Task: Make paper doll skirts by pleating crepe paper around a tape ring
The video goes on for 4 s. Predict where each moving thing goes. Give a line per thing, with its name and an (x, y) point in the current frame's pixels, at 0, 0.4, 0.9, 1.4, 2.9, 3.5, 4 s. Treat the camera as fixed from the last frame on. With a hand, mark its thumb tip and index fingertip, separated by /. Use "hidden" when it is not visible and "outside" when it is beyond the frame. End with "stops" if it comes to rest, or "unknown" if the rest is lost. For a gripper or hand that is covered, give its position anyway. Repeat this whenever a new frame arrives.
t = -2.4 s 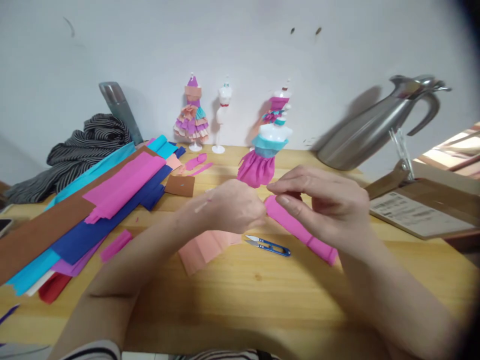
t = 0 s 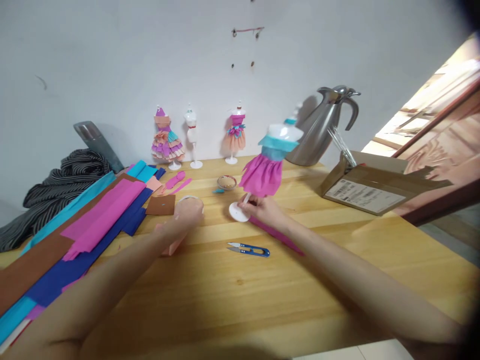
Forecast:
mini mannequin with turquoise top and pink skirt: (269, 162) (253, 173) (270, 160) (244, 172) (248, 177) stops
white tape ring: (188, 204) (197, 209) (195, 212) (188, 211) stops
thin strip of tape: hidden hidden hidden hidden hidden (225, 283) (230, 292)
left hand: (202, 217)/(201, 220) (202, 220)/(194, 224) (207, 205)/(195, 217) (225, 195)/(224, 201) unknown
right hand: (240, 205)/(240, 208) (218, 212)/(219, 213) (237, 208)/(241, 209) (234, 213)/(235, 212) (235, 266)/(230, 271) (234, 263)/(242, 279) (247, 265)/(237, 272)

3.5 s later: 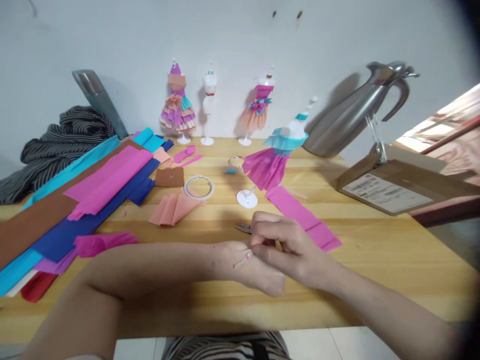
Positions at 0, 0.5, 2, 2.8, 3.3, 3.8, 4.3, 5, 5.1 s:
blue thread snips: (245, 229) (245, 229) (278, 246) (317, 215) (307, 212) (267, 227) (271, 236) stops
thin strip of tape: (242, 260) (240, 267) (245, 257) (292, 222) (277, 213) (255, 214) (256, 219) stops
right hand: (254, 241)/(262, 258) (272, 246)/(257, 250) (248, 249)/(263, 262) (310, 204)/(311, 213) (310, 203)/(287, 191) (278, 226)/(258, 230) (272, 220)/(261, 239) stops

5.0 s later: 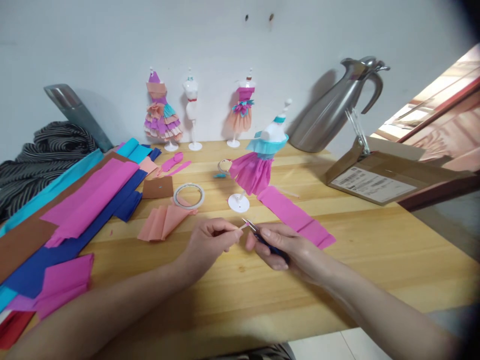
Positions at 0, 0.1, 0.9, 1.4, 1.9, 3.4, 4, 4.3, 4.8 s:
blue thread snips: (264, 241) (264, 241) (262, 234) (237, 230) (256, 232) (240, 232) stops
thin strip of tape: (243, 227) (243, 227) (226, 204) (215, 188) (221, 204) (237, 218) hidden hidden hidden
left hand: (241, 234)/(240, 244) (242, 233)/(241, 244) (223, 220)/(218, 230) (217, 195)/(218, 205) (223, 208)/(220, 219) (234, 224)/(235, 236) (239, 217)/(246, 204) (229, 190)/(231, 191) (240, 178)/(238, 186)
right hand: (257, 229)/(250, 248) (257, 229)/(249, 248) (256, 231)/(263, 254) (236, 237)/(230, 223) (248, 223)/(240, 224) (239, 218)/(240, 221) (262, 213)/(262, 222) (265, 185)/(262, 192) (247, 188)/(249, 196)

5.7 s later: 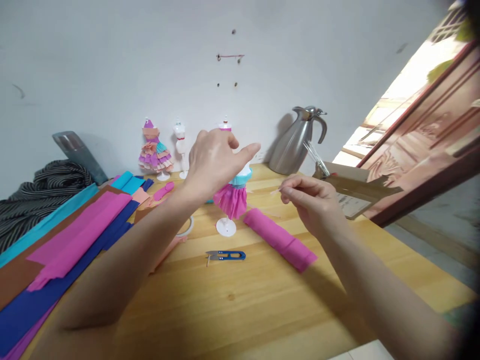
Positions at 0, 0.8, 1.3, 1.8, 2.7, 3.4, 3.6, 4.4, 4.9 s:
left hand: (255, 146)/(239, 158) (234, 152)/(238, 152) (232, 149)/(244, 139) (198, 165)/(203, 173) (236, 213)/(231, 221) (238, 235)/(241, 234) (239, 238)/(233, 240) (229, 214)/(228, 215) (226, 210)/(225, 218)
right hand: (282, 191)/(286, 193) (265, 203)/(269, 210) (251, 209)/(252, 217) (246, 213)/(248, 222) (247, 218)/(248, 226) (246, 210)/(244, 218) (250, 214)/(248, 220) (233, 212)/(233, 218) (233, 213)/(233, 219)

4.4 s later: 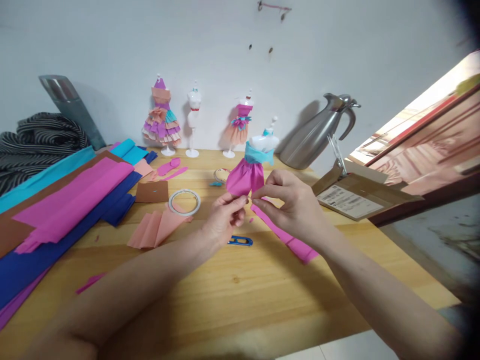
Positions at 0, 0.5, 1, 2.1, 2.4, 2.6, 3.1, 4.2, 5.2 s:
left hand: (250, 198)/(246, 198) (246, 192)/(242, 201) (244, 192)/(242, 201) (241, 202)/(240, 205) (250, 201)/(244, 203) (251, 198)/(243, 201) (250, 196)/(246, 196) stops
right hand: (256, 196)/(255, 202) (254, 197)/(253, 203) (252, 190)/(252, 196) (252, 191)/(251, 197) (253, 191)/(251, 197) (252, 191)/(250, 196) (250, 190)/(251, 194) (253, 206)/(261, 207) (245, 198)/(256, 207)

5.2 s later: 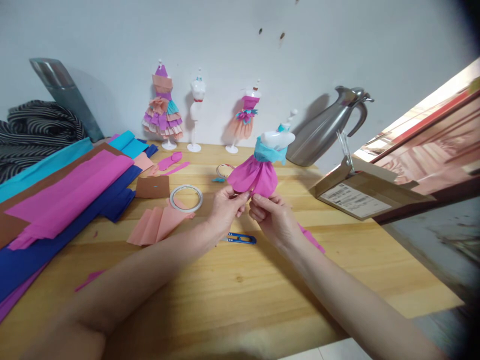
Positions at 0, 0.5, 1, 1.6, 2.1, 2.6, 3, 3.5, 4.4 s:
right hand: (252, 196)/(262, 205) (256, 201)/(267, 207) (261, 198)/(264, 203) (254, 196)/(266, 208) (257, 202)/(259, 202) (255, 198)/(264, 205) (260, 200)/(265, 206) (258, 198)/(266, 204) (263, 200)/(269, 207)

